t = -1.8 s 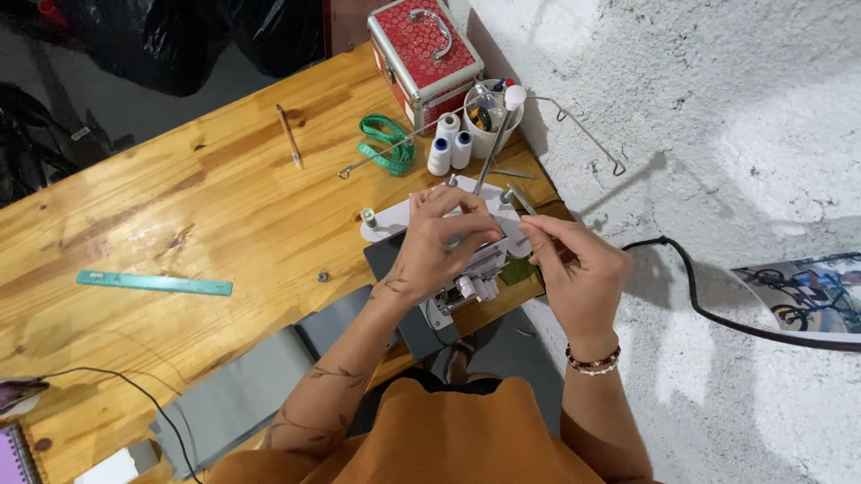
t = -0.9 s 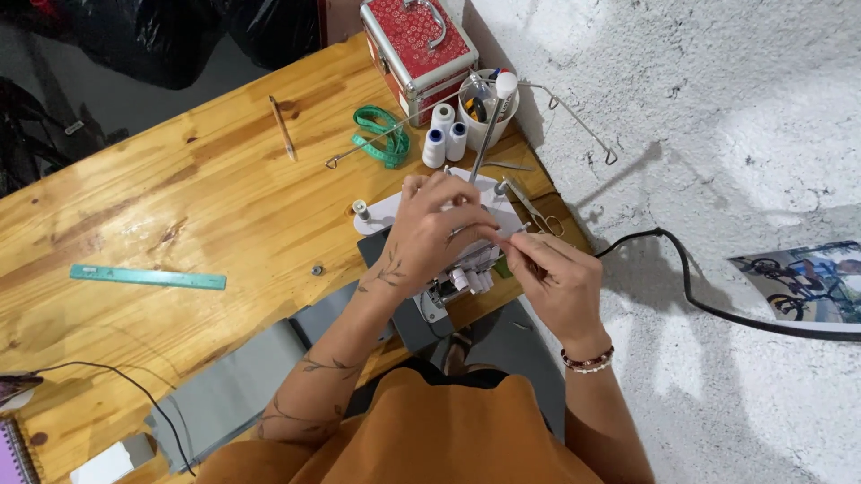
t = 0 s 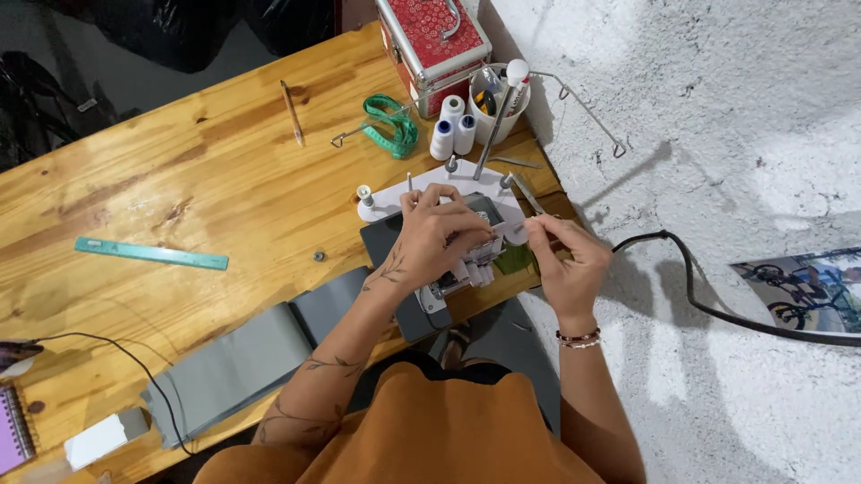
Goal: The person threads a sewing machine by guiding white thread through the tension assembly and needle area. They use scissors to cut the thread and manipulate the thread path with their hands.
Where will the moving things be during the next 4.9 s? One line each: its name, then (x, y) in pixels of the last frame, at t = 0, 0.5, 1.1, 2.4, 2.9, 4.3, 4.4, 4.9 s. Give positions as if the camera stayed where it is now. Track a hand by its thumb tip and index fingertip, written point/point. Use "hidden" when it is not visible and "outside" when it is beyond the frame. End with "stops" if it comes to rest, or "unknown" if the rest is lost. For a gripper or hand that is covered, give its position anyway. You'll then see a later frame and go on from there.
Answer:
white thread: (511, 229) (485, 228) (480, 231) (477, 229) (478, 231) (474, 223) stops
left hand: (488, 226)/(490, 230) (484, 224)/(483, 219) (479, 231)/(478, 224) (473, 234)/(467, 237) (476, 232)/(473, 231) (474, 222)/(474, 212) stops
right hand: (531, 218)/(530, 216) (476, 239)/(476, 235) (489, 228)/(484, 225) (481, 235)/(483, 238) (485, 238)/(485, 240) (473, 230)/(473, 216) (474, 227)/(473, 213) (482, 224)/(478, 214)

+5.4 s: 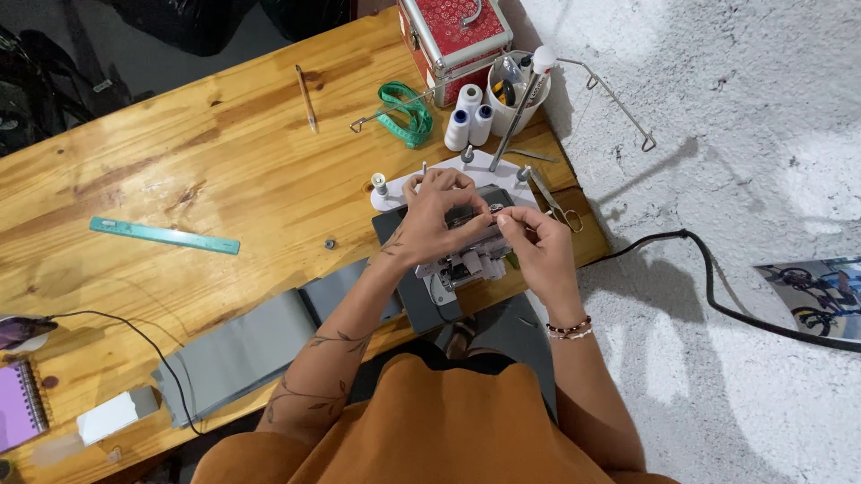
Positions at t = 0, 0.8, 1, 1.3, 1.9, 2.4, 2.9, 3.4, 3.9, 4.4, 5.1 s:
white thread: (494, 218) (494, 219) (495, 220) (492, 222) (498, 218) (490, 212) (492, 203) (515, 212) stops
left hand: (491, 216)/(486, 215) (484, 213)/(482, 223) (489, 213)/(482, 221) (494, 215)/(478, 222) (487, 216)/(476, 219) (490, 209)/(484, 217) (484, 203)/(482, 210) (514, 213)/(514, 211) (509, 226)/(516, 212) (508, 216)/(509, 214) (505, 208)/(502, 208)
right hand: (505, 217)/(495, 220) (502, 221)/(495, 221) (501, 221)/(496, 223) (497, 222)/(490, 226) (506, 223)/(493, 221) (487, 227)/(496, 203) (496, 218)/(503, 199) (505, 215)/(508, 213) (526, 209)/(524, 221) (524, 211)/(522, 226) (530, 214)/(527, 229)

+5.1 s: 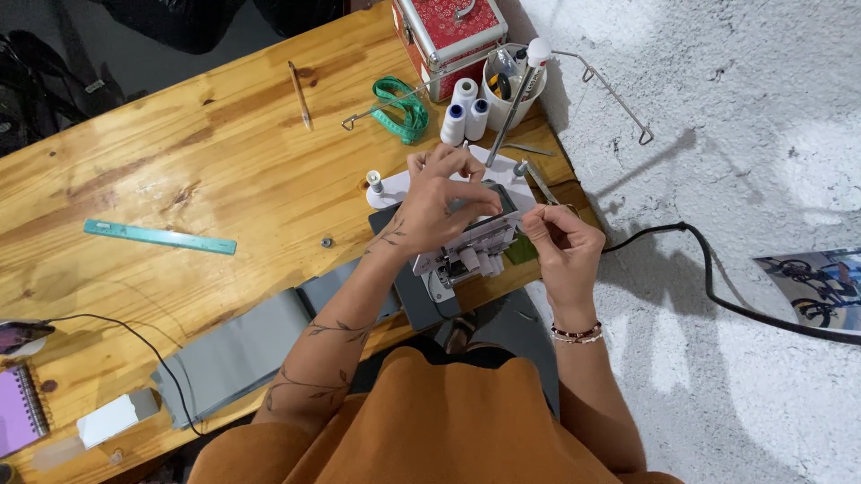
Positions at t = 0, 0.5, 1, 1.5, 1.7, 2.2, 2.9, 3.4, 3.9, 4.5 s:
white thread: (513, 212) (508, 206) (510, 205) (498, 192) (496, 192) (500, 193) (513, 196) (521, 197) (528, 205) (531, 207)
left hand: (501, 205)/(498, 204) (489, 188)/(488, 192) (487, 185)/(491, 188) (483, 165)/(492, 169) (480, 164)/(487, 168) (485, 166)/(491, 171) (505, 201)/(510, 200) (503, 204)/(507, 204) (507, 210)/(509, 209) (510, 213)/(512, 212)
right hand: (526, 210)/(524, 226) (528, 207)/(525, 217) (532, 201)/(527, 214) (507, 190)/(505, 199) (510, 189)/(508, 193) (518, 186)/(514, 197) (523, 183)/(518, 187) (545, 186)/(536, 185) (559, 187)/(548, 198) (561, 188)/(552, 198)

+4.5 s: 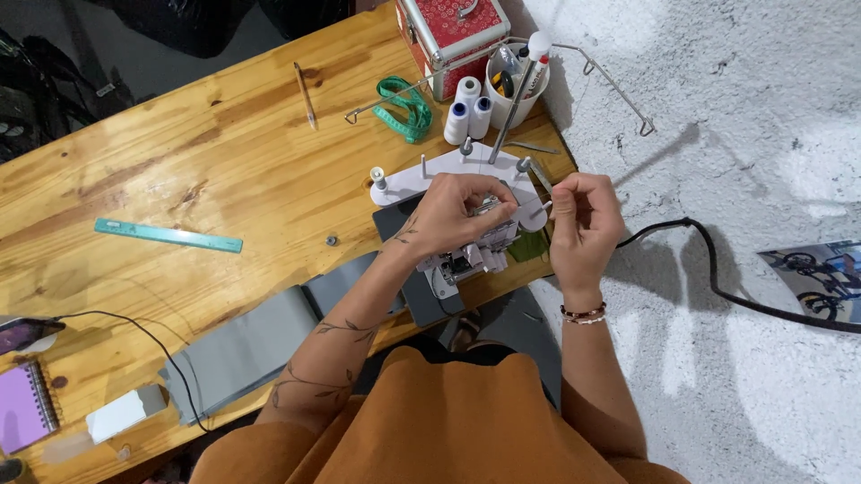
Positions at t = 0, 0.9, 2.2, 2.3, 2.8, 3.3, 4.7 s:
metal scissors: (542, 175) (567, 212) (527, 294) (528, 293) (587, 264) (566, 223) (564, 226)
white thread: (534, 199) (534, 209) (532, 229) (532, 230) (531, 225) (517, 211) (498, 215)
left hand: (513, 206)/(516, 204) (533, 207)/(539, 206) (527, 227)/(542, 226) (527, 227)/(541, 227) (529, 222)/(539, 220) (516, 209)/(521, 208) (493, 216)/(496, 214)
right hand: (565, 180)/(556, 191) (569, 240)/(572, 235) (489, 320)/(515, 333) (490, 316)/(515, 333) (552, 272)/(559, 297) (573, 248)/(579, 239) (546, 238)/(543, 239)

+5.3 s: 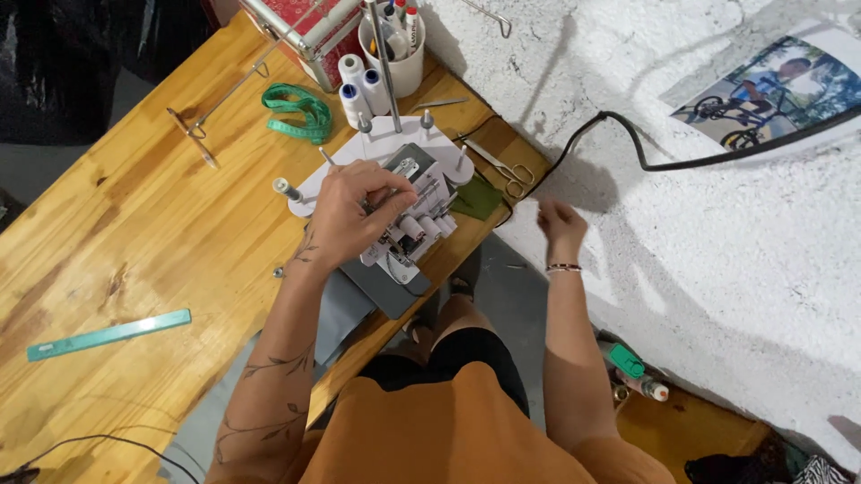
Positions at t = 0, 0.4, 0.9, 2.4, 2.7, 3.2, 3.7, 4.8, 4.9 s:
white thread: (417, 195) (425, 195) hidden hidden hidden (403, 139) (437, 144) (299, 188) (298, 192)
left hand: (412, 195)/(413, 194) (424, 198)/(419, 196) (412, 210)/(405, 193) (328, 126)/(325, 103) (316, 140)/(317, 119) (320, 177)/(321, 163) (376, 155)/(373, 148) (203, 156)/(206, 152) (214, 164)/(217, 160)
right hand: (541, 203)/(547, 202) (593, 232)/(592, 223) (542, 185)/(537, 196) (407, 65)/(399, 72) (484, 55)/(446, 75) (511, 75)/(482, 99) (527, 104)/(499, 129) (389, 193)/(384, 223) (380, 198)/(377, 229)

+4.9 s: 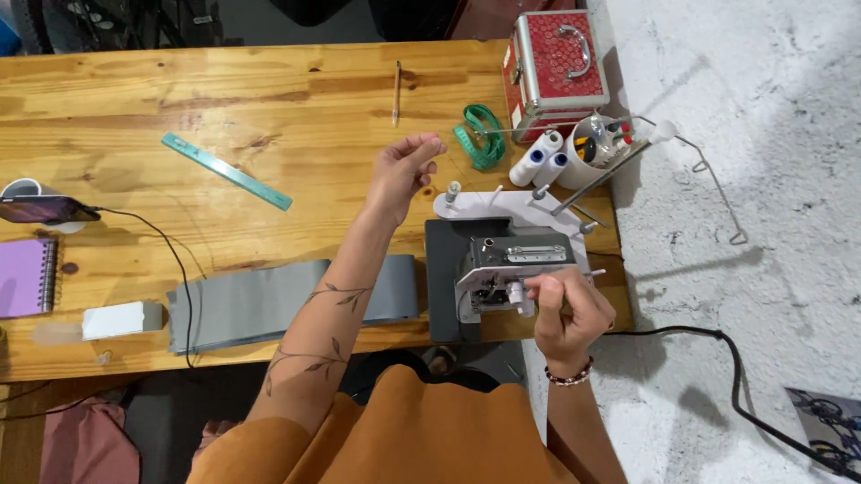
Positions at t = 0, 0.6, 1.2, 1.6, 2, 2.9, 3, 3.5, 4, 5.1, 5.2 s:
small metal bobbin: hidden hidden (369, 223) (370, 213) (370, 199) (433, 193) (434, 179) (498, 182) (480, 167) (429, 165) (444, 167)
white thread: (484, 212) (445, 290) (395, 287) (403, 257) (413, 221) (447, 200) (448, 209) (519, 222) (493, 213) (462, 201) (469, 198)
left hand: (439, 144)/(438, 141) (413, 176)/(408, 169) (373, 236)/(375, 226) (379, 219)/(385, 200) (381, 208)/(388, 190) (436, 210)/(447, 183) (442, 196)/(450, 172) (498, 188)/(505, 177) (478, 179)/(492, 163) (429, 185)/(448, 164) (445, 187)/(466, 165)
right hand: (554, 273)/(525, 287) (460, 277)/(446, 296) (403, 274)/(398, 293) (398, 250)/(418, 215) (429, 218)/(417, 223) (443, 218)/(452, 192) (459, 222)/(451, 220) (532, 242)/(537, 231) (494, 243)/(499, 231) (476, 211)/(476, 228) (484, 211)/(486, 227)

